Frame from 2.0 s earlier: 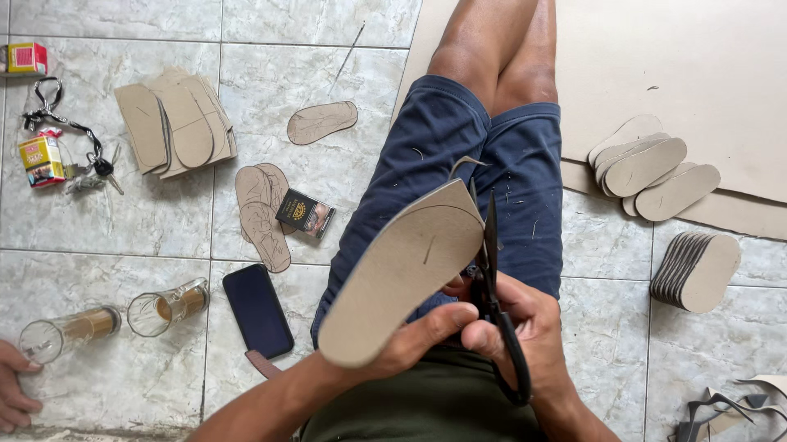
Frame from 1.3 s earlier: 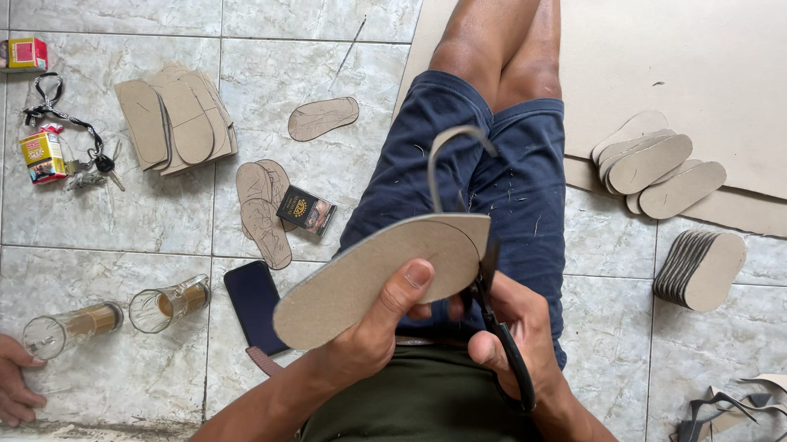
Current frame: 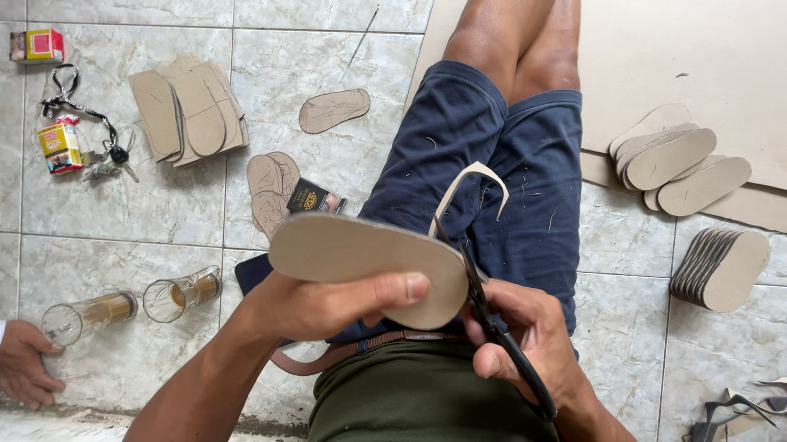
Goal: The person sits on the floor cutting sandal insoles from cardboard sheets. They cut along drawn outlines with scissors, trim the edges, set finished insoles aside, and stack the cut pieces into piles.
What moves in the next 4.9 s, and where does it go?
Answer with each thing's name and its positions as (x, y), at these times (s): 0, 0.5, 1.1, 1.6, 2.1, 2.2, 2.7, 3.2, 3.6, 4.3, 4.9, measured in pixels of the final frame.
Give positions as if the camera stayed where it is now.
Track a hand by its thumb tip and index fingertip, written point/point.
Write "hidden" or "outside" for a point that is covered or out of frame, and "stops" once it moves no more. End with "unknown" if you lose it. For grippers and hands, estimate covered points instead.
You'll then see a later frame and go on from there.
black scissors: (487, 319) (489, 321) (524, 291) (518, 272) (514, 272) (525, 259) (564, 263) outside (576, 249) (606, 287) (600, 284)
tan insole with grey backing: (369, 264) (372, 253) (414, 260) (439, 222) (451, 239) (453, 230) (489, 244) outside (739, 278) stops
thin pale cardboard insole: (671, 158) (671, 158) (671, 158) (671, 158) (671, 158) (671, 158) (671, 158) (671, 158) (671, 158) (661, 161) (653, 139)
thin curved cardboard offcut strip: hidden hidden (451, 332) (451, 332) (451, 332) (451, 332) (449, 289) (448, 258) (548, 192) hidden hidden
left hand: (416, 284)/(426, 274) (406, 284)/(399, 287) (439, 238)/(445, 198) (414, 221)/(433, 213) (429, 235)/(447, 231) (436, 256)/(448, 238) (457, 271)/(488, 240) (451, 277)/(445, 258) (536, 243)/(537, 229) (617, 189)/(632, 167) (613, 177)/(615, 146)
right hand: (481, 365)/(458, 317) (487, 384)/(476, 336) (511, 354)/(481, 307) (487, 294)/(480, 279) (494, 283)/(491, 290) (505, 275)/(492, 282) (516, 286)/(504, 275) (766, 250)/(751, 252) (557, 246)/(566, 262) (578, 280)/(608, 297) (574, 277)/(605, 291)

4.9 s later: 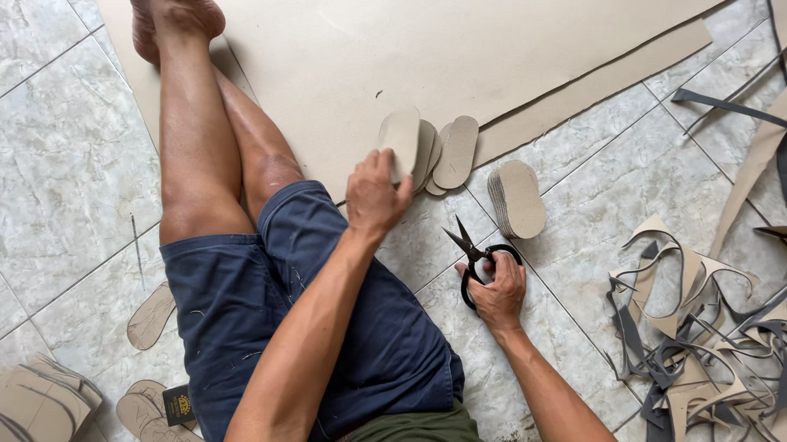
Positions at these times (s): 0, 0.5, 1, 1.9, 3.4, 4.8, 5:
black scissors: (476, 257) (478, 256) (399, 225) (355, 267) (331, 314) (320, 391) (325, 390)
cardboard insole piece with drawn outline: hidden hidden hidden outside (179, 411) outside outside
thin pale cardboard insole: (400, 142) (348, 142) stops
left hand: (408, 180)/(390, 159) (389, 178)/(357, 143) (186, 277)/(167, 258) (40, 410)/(38, 404) (239, 359)/(248, 340) outside/(241, 422) outside/(238, 425)
right hand: (455, 267)/(484, 259) (458, 267)/(486, 258) (390, 249)/(387, 236) (353, 290)/(348, 289) (314, 349)/(317, 339) outside/(298, 367) outside/(312, 380)

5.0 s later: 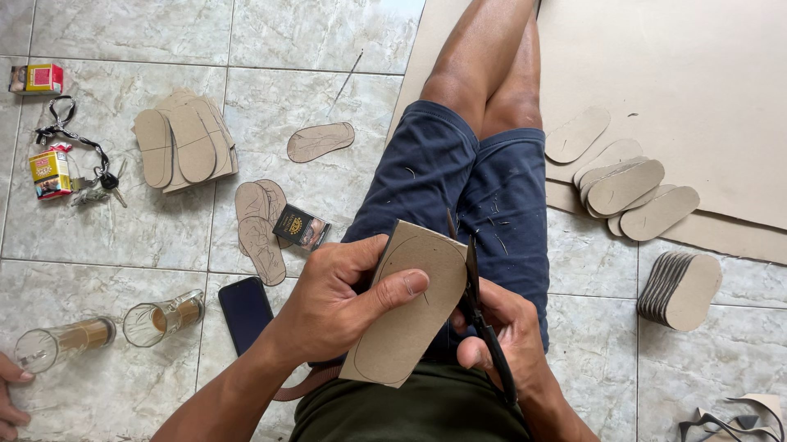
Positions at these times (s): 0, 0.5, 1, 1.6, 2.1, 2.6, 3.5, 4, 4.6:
black scissors: (473, 307) (466, 325) (478, 301) (470, 308) (474, 310) (468, 318) (469, 333) (466, 340) (477, 344)
cardboard insole piece with drawn outline: (407, 303) (364, 306) (384, 281) (367, 278) (368, 281) (357, 256) (378, 245) (393, 260) (419, 294)
left hand: (416, 285)/(428, 279) (392, 257)/(400, 267) (428, 276)/(445, 289) (423, 273)/(435, 282) (421, 281)/(437, 278) (409, 278)/(413, 272) (384, 259)/(394, 262) (401, 273)/(410, 271) (421, 296)/(433, 309)
right hand: (467, 357)/(441, 288) (458, 378)/(446, 333) (470, 338)/(446, 285) (454, 345)/(436, 298) (477, 358)/(445, 301) (465, 361)/(433, 308) (477, 376)/(445, 314) (476, 383)/(446, 336) (435, 354)/(434, 309)

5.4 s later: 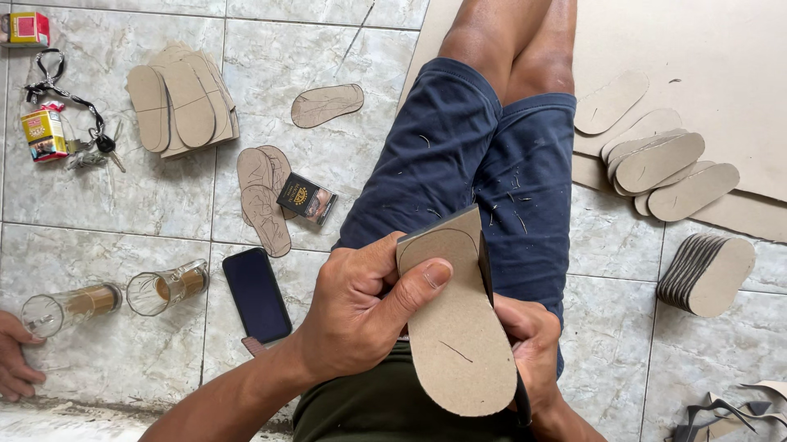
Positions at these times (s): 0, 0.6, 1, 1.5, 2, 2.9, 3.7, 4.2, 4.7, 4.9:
black scissors: (507, 338) (496, 321) (489, 312) (482, 317) (491, 296) (493, 302) (494, 303) (494, 313) stops
cardboard insole piece with drawn outline: (455, 313) (452, 338) (429, 341) (382, 337) (390, 284) (376, 273) (381, 272) (373, 273) (365, 250) (360, 239)
left hand: (438, 273)/(448, 275) (448, 287)/(446, 301) (446, 285)/(452, 303) (421, 284)/(428, 295) (437, 266)/(451, 274) (428, 270)/(438, 276) (436, 264)/(449, 271) (426, 279)/(432, 285) (417, 275)/(421, 261) (415, 268)/(418, 265)
right hand: (453, 344)/(455, 303) (469, 333)/(460, 293) (469, 341)/(460, 292) (463, 353)/(455, 324) (479, 335)/(458, 277) (492, 349)/(460, 266) (486, 351)/(457, 293) (491, 361)/(458, 279) (499, 367)/(456, 289) (489, 374)/(455, 307)

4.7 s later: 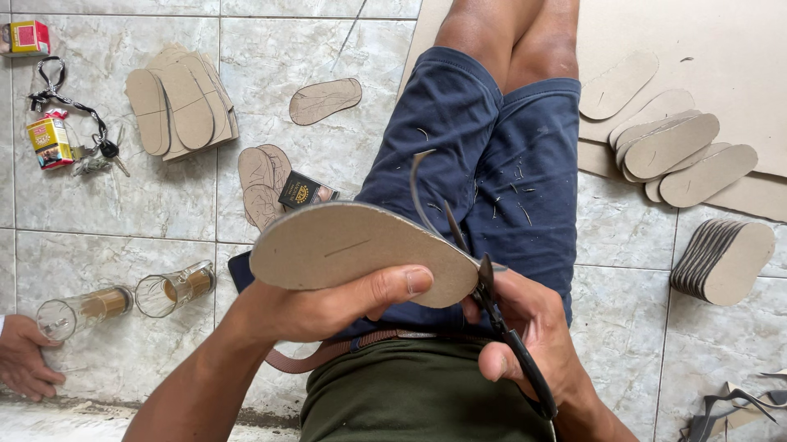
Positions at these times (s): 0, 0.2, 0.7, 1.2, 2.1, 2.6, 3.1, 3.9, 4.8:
black scissors: (494, 314) (491, 314) (498, 317) (546, 293) (542, 289) (545, 300) (568, 278) (522, 243) (780, 365)
cardboard insole piece with drawn outline: (363, 253) (357, 243) (362, 236) (461, 268) (440, 303) (426, 318) (454, 279) (456, 230) (697, 258)
angular grey-backed offcut strip: hidden hidden hidden (539, 222) (539, 222) (539, 222) (539, 222) (539, 222) (519, 230)
left hand: (416, 277)/(420, 261) (413, 271)/(417, 266) (410, 272)/(385, 288) (430, 246)/(410, 179) (438, 288)/(445, 275) (441, 303)/(447, 290) (444, 268)/(451, 247) (448, 251)/(452, 230) (462, 231)/(458, 220)
right hand: (501, 371)/(459, 287) (491, 376)/(458, 305) (478, 378)/(489, 332) (481, 314)/(484, 295) (517, 354)/(536, 269) (513, 364)/(558, 284) (538, 330)/(521, 282) (509, 264)/(497, 280) (685, 317)/(705, 323)

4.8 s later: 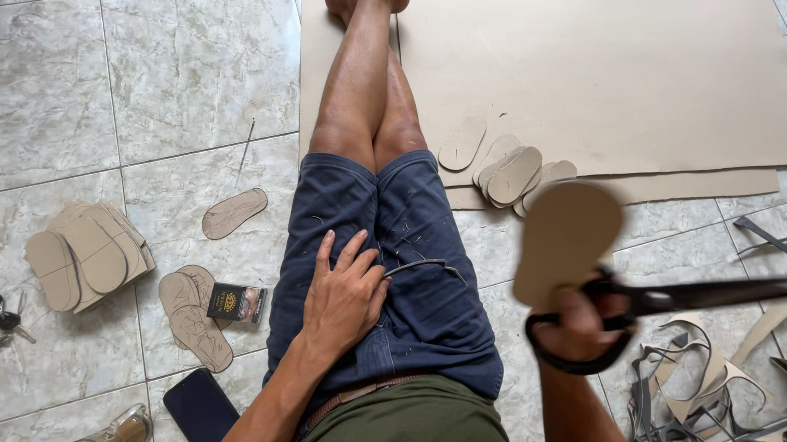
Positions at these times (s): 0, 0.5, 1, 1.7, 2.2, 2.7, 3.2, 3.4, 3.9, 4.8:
black scissors: (639, 301) (471, 244) (506, 232) (440, 215) (431, 228) (415, 227) (408, 219) (402, 225) (381, 276) (339, 297)
cardboard insole piece with drawn outline: (566, 243) (597, 247) stops
small bunch of cardboard insoles with cross lines: (77, 262) (77, 262) (77, 262) (77, 262) (77, 262) (77, 262) (71, 257) (58, 264) (86, 250) (224, 215)
angular grey-backed offcut strip: (418, 264) (410, 241) hidden hidden hidden hidden hidden hidden hidden hidden
left hand: (387, 283)/(381, 275) (375, 270)/(371, 267) (525, 329)/(533, 285) (341, 237)/(348, 227) (342, 236)/(350, 225) (138, 216)/(119, 216) (125, 232)/(73, 237) (86, 251)/(46, 259) (133, 240)/(93, 245) (210, 249)/(194, 223)
right hand: (570, 290)/(585, 289) (453, 241)/(457, 257) (483, 241)/(479, 246) (427, 228)/(420, 228) (412, 243)/(413, 238) (395, 241)/(403, 236) (383, 228)/(387, 222) (380, 231)/(386, 223) (366, 293)/(382, 278) (345, 323)/(355, 294)

